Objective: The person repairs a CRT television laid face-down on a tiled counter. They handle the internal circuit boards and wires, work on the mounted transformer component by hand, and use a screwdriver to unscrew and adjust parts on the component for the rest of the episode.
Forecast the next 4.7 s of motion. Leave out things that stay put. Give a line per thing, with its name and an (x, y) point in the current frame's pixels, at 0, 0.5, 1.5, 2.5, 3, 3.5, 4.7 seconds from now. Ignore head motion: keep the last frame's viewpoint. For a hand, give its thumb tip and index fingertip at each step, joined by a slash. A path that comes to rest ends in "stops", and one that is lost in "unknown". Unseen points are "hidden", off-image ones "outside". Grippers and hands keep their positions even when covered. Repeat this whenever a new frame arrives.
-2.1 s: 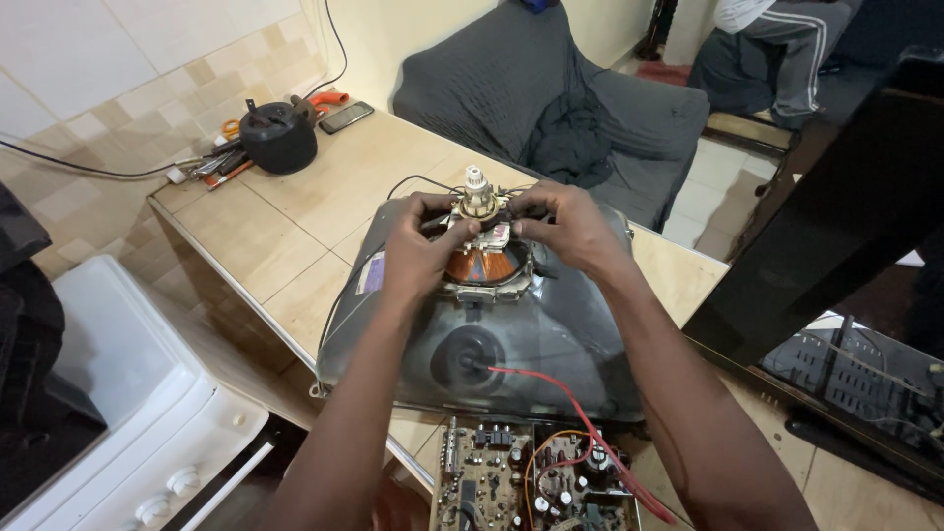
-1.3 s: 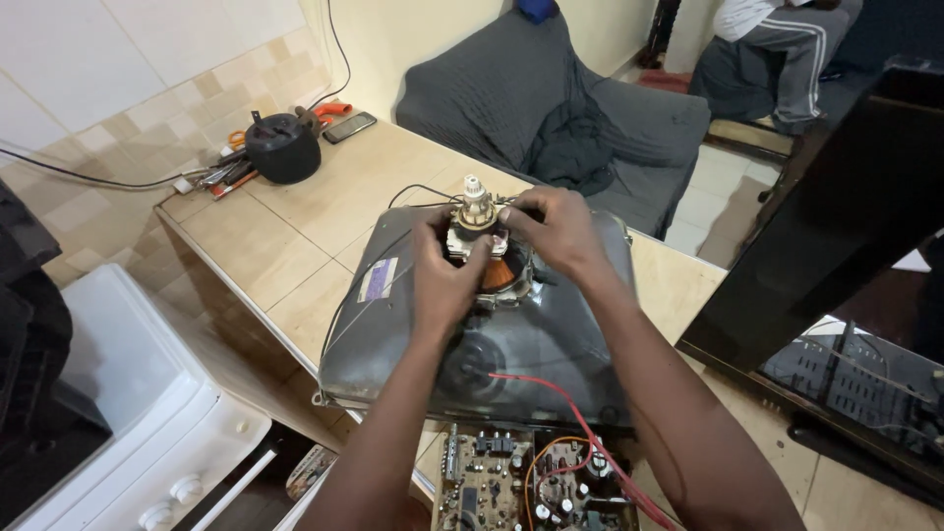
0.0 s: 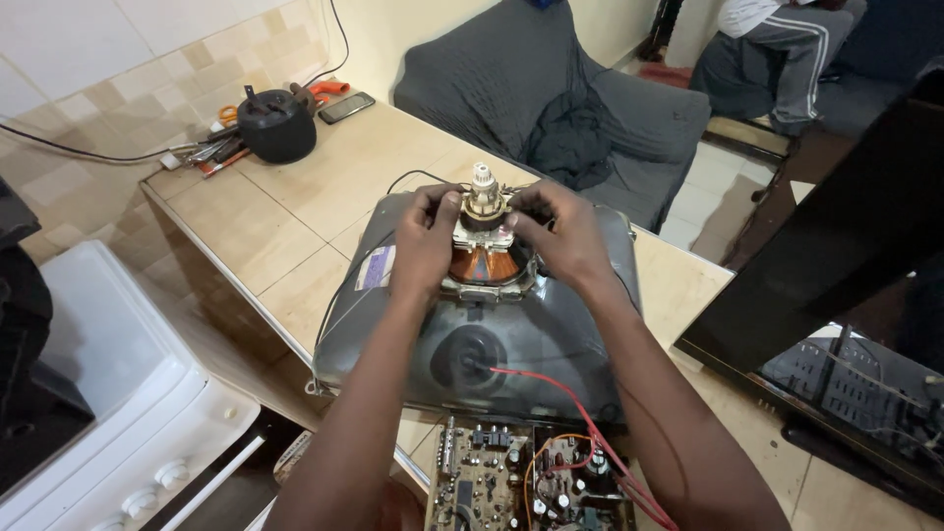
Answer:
deflection yoke with copper coils: (485, 254) (487, 255) (486, 254) (505, 265) (504, 261) (504, 261) (480, 255)
left hand: (457, 197)/(463, 189) (456, 196)/(466, 196) (470, 200)/(453, 182) (503, 210)/(463, 197) (503, 218)/(455, 189) (509, 221)/(466, 191) (502, 283)/(439, 227)
right hand: (508, 222)/(512, 205) (508, 219)/(507, 208) (512, 220)/(509, 212) (508, 219)/(508, 210) (508, 221)/(507, 213) (508, 221)/(509, 212) (621, 297)/(621, 272)

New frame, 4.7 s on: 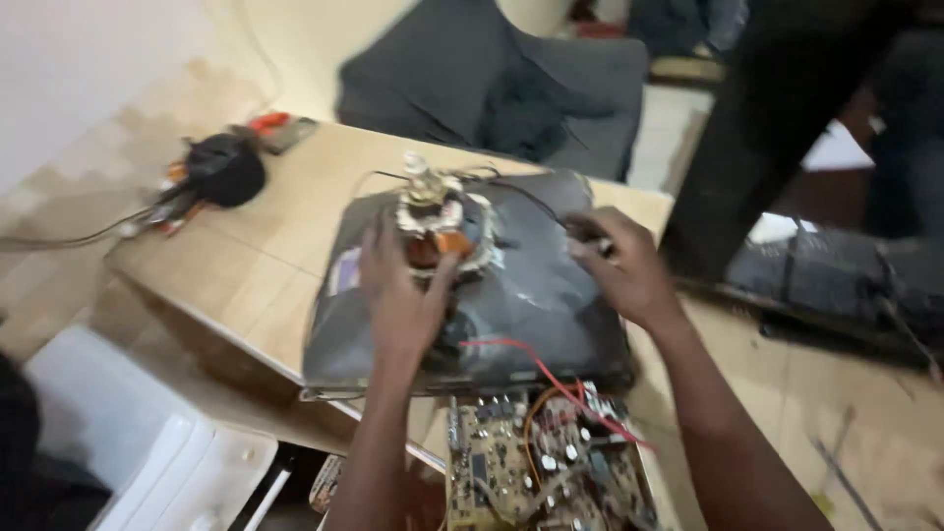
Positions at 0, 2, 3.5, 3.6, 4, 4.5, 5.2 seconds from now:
deflection yoke with copper coils: (437, 236) (461, 237) stops
large brown main circuit board: (543, 465) (561, 479) stops
small green circuit board: hidden outside (666, 512) (666, 512) (666, 512) hidden hidden
metal ring clamp: hidden outside hidden hidden hidden (567, 458) (448, 374)
left hand: (455, 254)/(386, 216) outside/(615, 471) unknown
right hand: (569, 242)/(566, 220) outside/(693, 506) outside outside (926, 516)/outside (578, 471)/(583, 460) (491, 388)/(518, 378)

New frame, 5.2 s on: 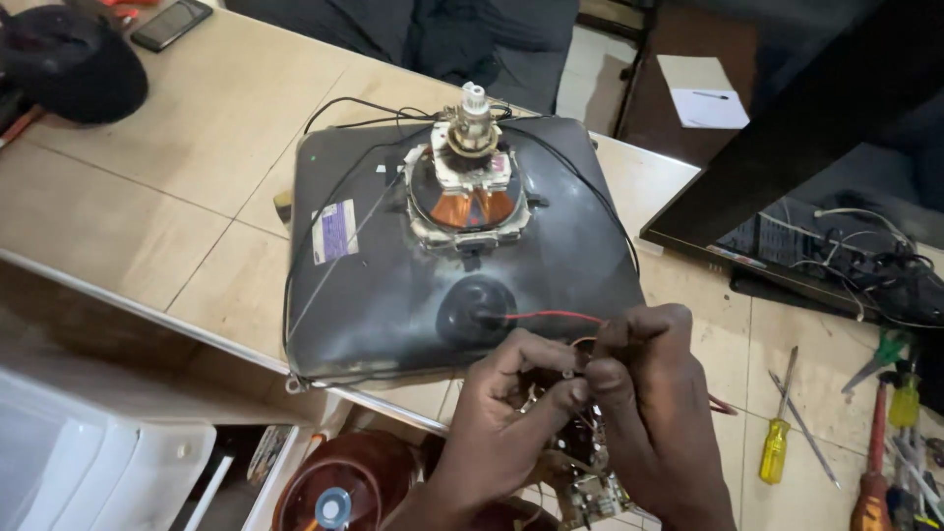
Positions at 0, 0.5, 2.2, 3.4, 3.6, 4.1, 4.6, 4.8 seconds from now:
metal ring clamp: (581, 355) (507, 298) hidden (513, 249) (499, 225) (499, 219) (501, 91) (484, 51)
left hand: (578, 393)/(573, 374) (503, 321)/(495, 307) (600, 376)/(622, 335) (506, 286)/(513, 236) (503, 267)/(516, 230) (487, 247)/(506, 210) (496, 139)/(475, 61) (489, 86)/(474, 19)
right hand: (601, 360)/(613, 344) (558, 379)/(593, 303) unknown

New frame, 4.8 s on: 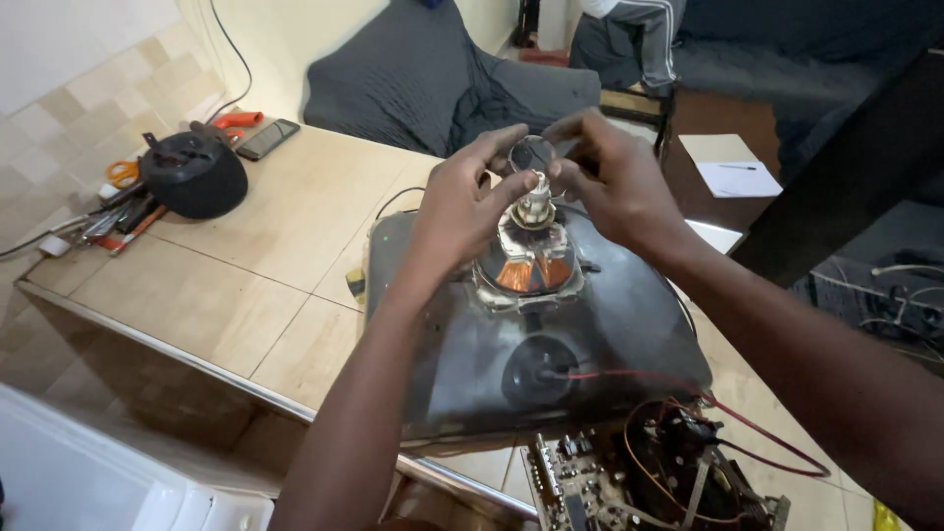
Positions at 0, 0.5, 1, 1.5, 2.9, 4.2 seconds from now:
metal ring clamp: (531, 155) (530, 179) (534, 200) (538, 206) stops
left hand: (535, 182)/(522, 131) (535, 193)/(519, 159) (519, 202)/(525, 183) (524, 221)/(522, 189) (532, 220)/(521, 186) (538, 229)/(525, 200)
right hand: (551, 169)/(549, 137) (557, 180)/(534, 158) (554, 209)/(538, 187) (567, 216)/(563, 206) (550, 229)/(553, 199) (556, 223)/(557, 202)

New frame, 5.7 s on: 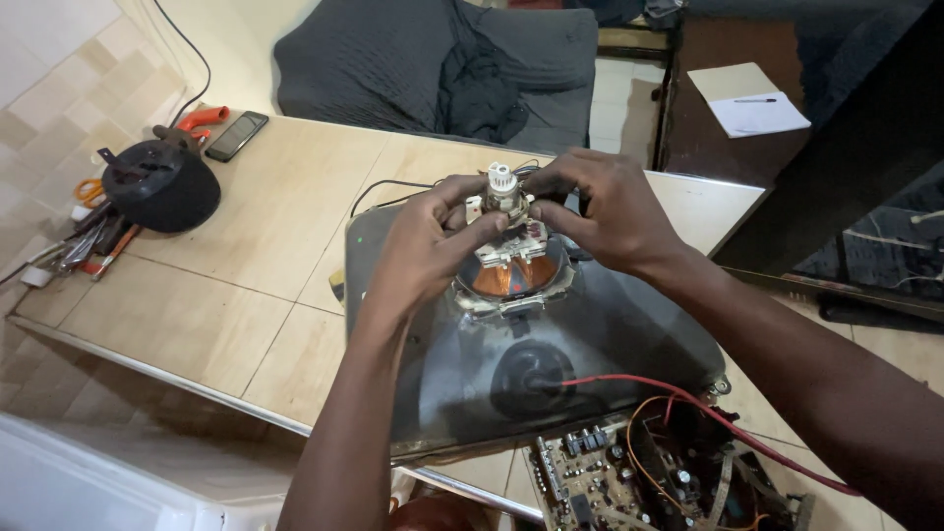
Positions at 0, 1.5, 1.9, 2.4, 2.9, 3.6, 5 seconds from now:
left hand: (507, 227)/(497, 194) (423, 364)/(440, 289) (537, 428)/(576, 406) (599, 518)/(608, 509) (497, 246)/(463, 185) (512, 230)/(493, 195) (509, 229)/(495, 196)
right hand: (530, 209)/(526, 190) (653, 290)/(649, 271) (587, 516)/(565, 489) outside/(637, 516) (646, 325)/(672, 310) (529, 241)/(544, 229) (526, 219)/(534, 212)

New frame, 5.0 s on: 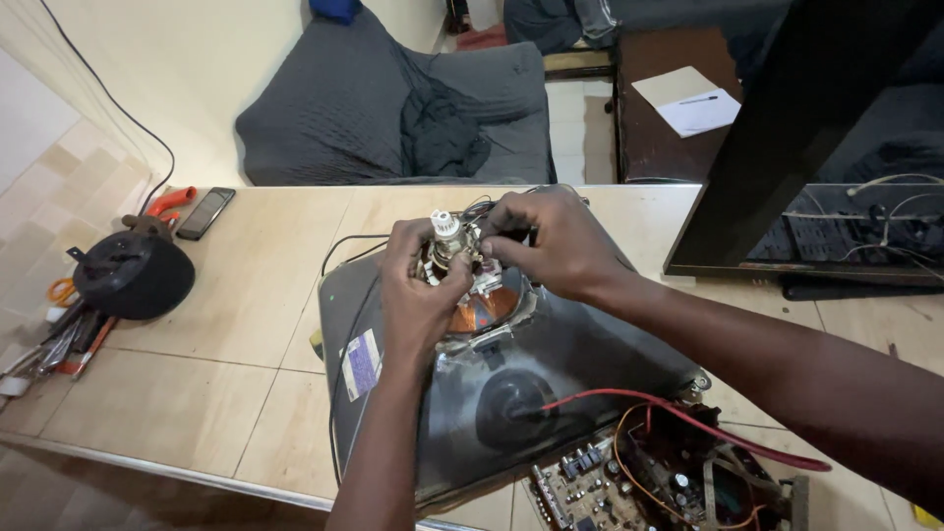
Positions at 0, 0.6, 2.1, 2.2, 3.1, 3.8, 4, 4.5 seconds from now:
right hand: (482, 249)/(488, 241) (480, 245)/(485, 241) (484, 245)/(477, 225) (484, 248)/(479, 223) (476, 252)/(484, 249) stops

